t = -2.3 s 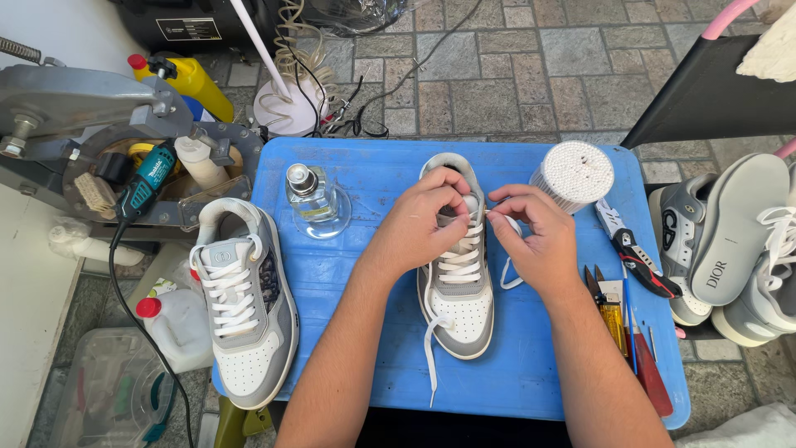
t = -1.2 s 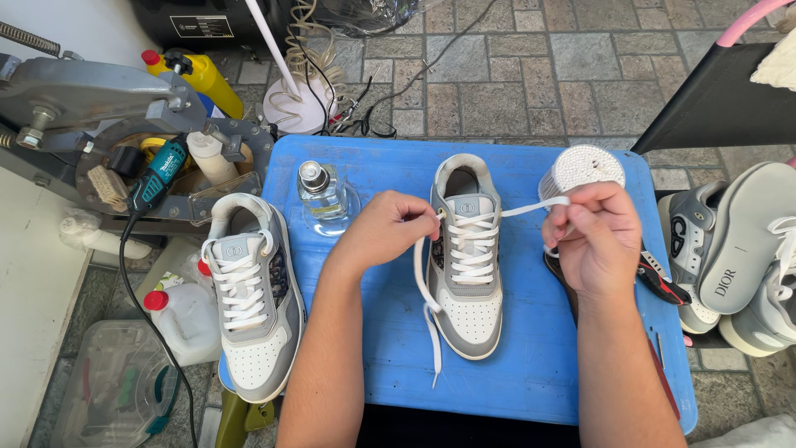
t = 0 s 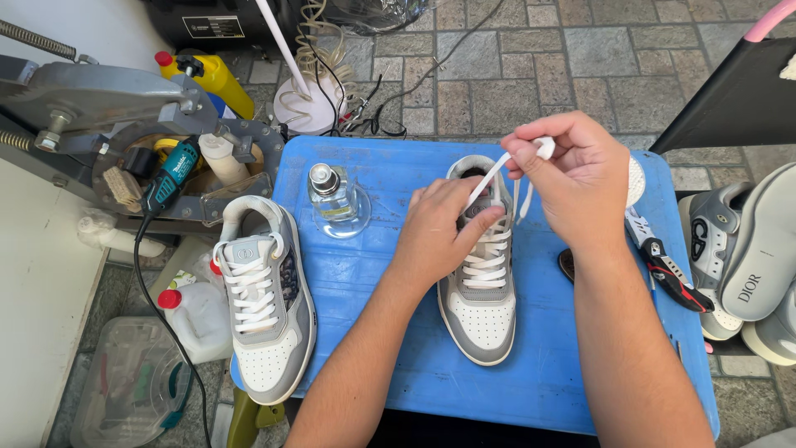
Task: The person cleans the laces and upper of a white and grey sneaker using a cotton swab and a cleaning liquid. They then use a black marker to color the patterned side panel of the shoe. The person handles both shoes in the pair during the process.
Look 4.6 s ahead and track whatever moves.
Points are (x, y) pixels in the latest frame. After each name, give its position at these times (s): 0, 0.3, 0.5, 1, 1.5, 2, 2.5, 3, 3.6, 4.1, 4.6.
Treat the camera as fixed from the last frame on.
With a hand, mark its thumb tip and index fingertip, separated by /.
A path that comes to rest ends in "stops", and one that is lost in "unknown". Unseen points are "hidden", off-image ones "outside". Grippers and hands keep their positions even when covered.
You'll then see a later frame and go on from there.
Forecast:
white and grey sneaker: (478, 264) (482, 267) (483, 266) (484, 266) (475, 269) (474, 270) (475, 269) (468, 272) stops
left hand: (496, 215)/(484, 183) (468, 186)/(464, 176) (455, 186)/(455, 182) (482, 188)/(484, 181) (472, 184)/(480, 179) (495, 203)/(485, 194) (467, 226)/(463, 211) (483, 210)/(465, 208) (469, 204)/(461, 200) (438, 225)/(438, 207) (472, 219)/(456, 215)
right hand: (519, 148)/(527, 135) (479, 177)/(482, 165) (480, 200)/(484, 185) (493, 198)/(512, 190) (514, 209)/(502, 197) (495, 193)/(496, 182) (507, 224)/(487, 185) (491, 196)/(498, 189) (479, 228)/(481, 219) (483, 211)/(492, 202) (522, 193)/(527, 182)

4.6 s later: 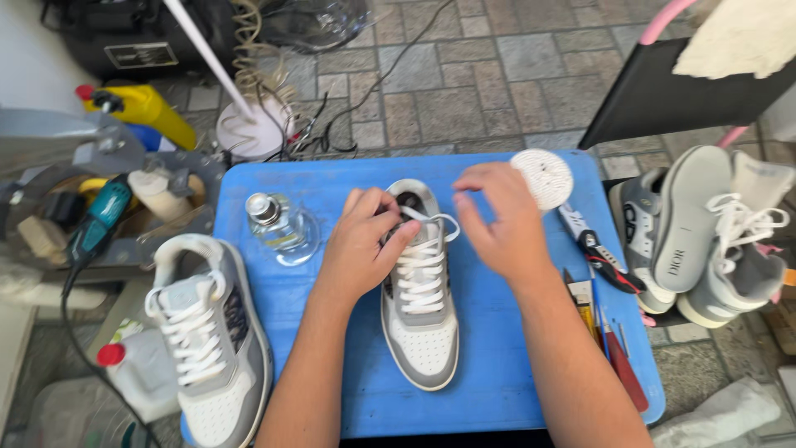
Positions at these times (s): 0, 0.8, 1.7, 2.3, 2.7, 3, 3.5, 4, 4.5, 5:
white and grey sneaker: (418, 286) (421, 265) (397, 239) (395, 238) (397, 237) (397, 238) (397, 237) (396, 236) stops
white cotton swab: hidden hidden (460, 255) (451, 291) (456, 273) (455, 280) (450, 269) (449, 272) (446, 288) (440, 298)
left hand: (416, 228)/(401, 225) (419, 203)/(399, 206) (424, 221)/(385, 169) (422, 222)/(382, 169) (425, 221)/(384, 170) (425, 221)/(383, 170) stops
right hand: (461, 199)/(463, 188) (547, 166)/(549, 164) (484, 262)/(479, 249) (457, 296)/(454, 287) (462, 286)/(460, 276) (460, 280)/(458, 274) (459, 267)/(457, 263) (452, 282)/(450, 277) (449, 290)/(447, 286) (441, 297)/(441, 293)

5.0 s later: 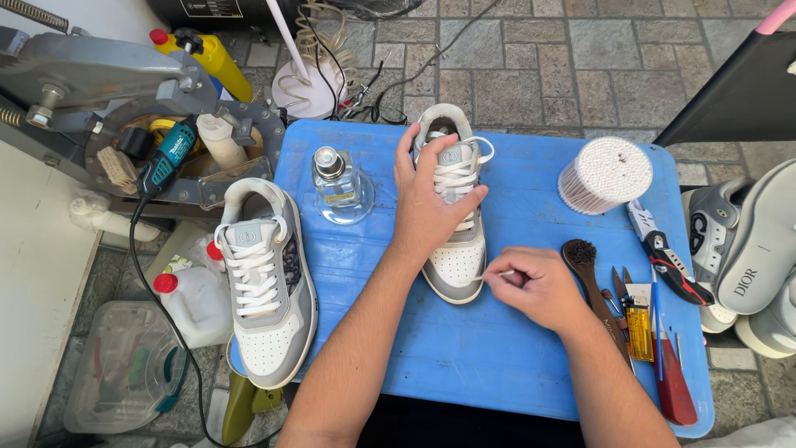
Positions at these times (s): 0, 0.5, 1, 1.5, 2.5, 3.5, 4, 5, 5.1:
white cotton swab: (491, 275) (491, 272) (493, 270) (492, 270) (477, 244) (454, 240) (450, 249) (462, 245) (463, 245)
left hand: (483, 193)/(451, 137) (481, 190)/(450, 138) (483, 190)/(452, 138) (483, 186)/(443, 139) (442, 160)/(445, 140) (442, 156)/(446, 135) (441, 156)/(445, 134) (554, 290)/(564, 261) (574, 340)/(573, 300)
right hand: (493, 274)/(494, 271) (490, 274)/(493, 272) (501, 273)/(500, 266) (489, 270)/(489, 262) (484, 256)/(487, 248) (463, 247)/(469, 238) (466, 256)/(457, 245) (484, 250)/(476, 239) (481, 251)/(477, 243)

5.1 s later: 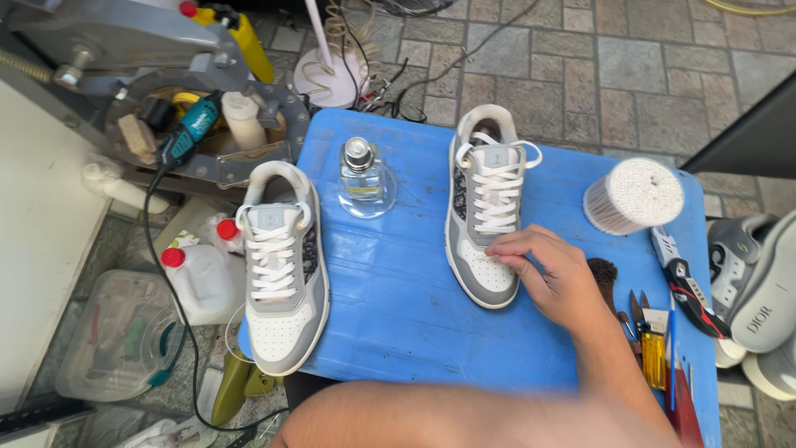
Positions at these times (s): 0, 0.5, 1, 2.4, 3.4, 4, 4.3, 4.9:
white cotton swab: (488, 254) (495, 258) (504, 255) (479, 256) (537, 248) (534, 246) (522, 287) (523, 275)
left hand: (598, 363)/(599, 322) (496, 332)/(493, 314) (389, 264)/(405, 281) (464, 178)/(449, 137) (473, 183)/(455, 135) stops
right hand: (505, 262)/(502, 254) (508, 261)/(507, 253) (509, 263)/(511, 257) (484, 269)/(488, 263) (547, 252)/(543, 245) (543, 247)/(540, 241) (531, 293)/(524, 283) (535, 279)/(530, 267)

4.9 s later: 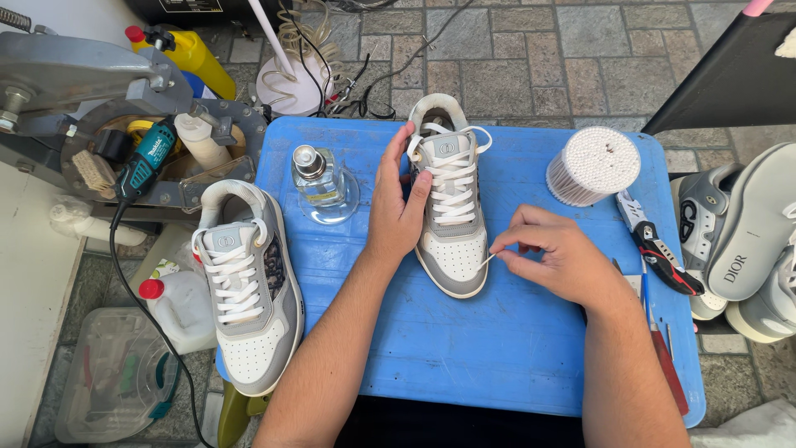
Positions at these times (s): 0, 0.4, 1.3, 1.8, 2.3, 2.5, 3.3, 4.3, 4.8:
white and grey sneaker: (449, 197) (447, 196) (447, 196) (447, 196) (445, 197) (445, 198) (444, 196) (507, 209) (519, 184)
white cotton swab: (490, 258) (488, 259) (487, 262) (485, 266) (484, 264) (485, 263) (541, 185) hidden hidden
left hand: (426, 171)/(401, 127) (426, 171)/(401, 127) (468, 209)/(403, 126) (467, 208)/(403, 128) (467, 210)/(402, 129) (467, 208)/(402, 129) (431, 177)/(403, 146) (445, 194)/(438, 148) (464, 267)/(459, 157)
right hand: (502, 260)/(495, 249) (498, 266)/(490, 252) (496, 268)/(488, 256) (496, 270)/(491, 260) (495, 269)/(491, 258) (494, 267)/(491, 258) (550, 194)/(548, 200) (538, 216)/(550, 177) (534, 214)/(568, 178)

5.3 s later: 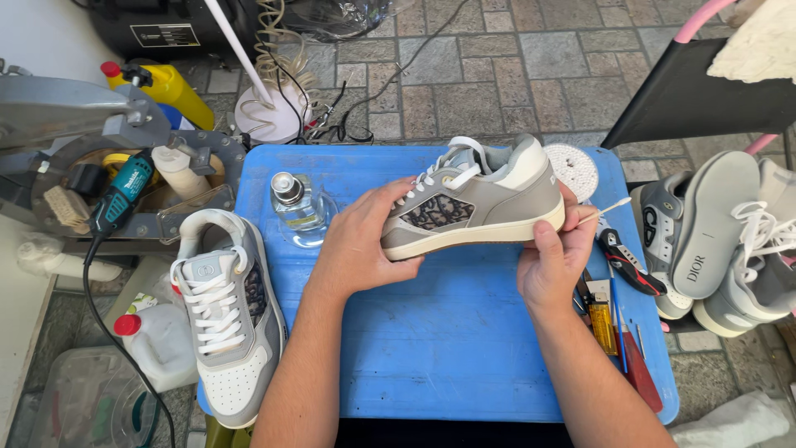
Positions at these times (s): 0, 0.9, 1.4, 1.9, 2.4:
white and grey sneaker: (473, 202) (426, 203) (452, 218) (440, 203) (441, 200)
white cotton swab: (603, 212) (543, 210) (524, 212) (505, 215) (488, 217)
left hand: (421, 257)/(412, 182) (380, 217)/(378, 159) (406, 260)/(403, 194) (409, 247)/(403, 192) (413, 247)/(406, 207)
right hand: (542, 226)/(567, 222) (488, 238)/(517, 228) (530, 224)/(542, 212) (518, 228)/(534, 219) (508, 228)/(514, 240)

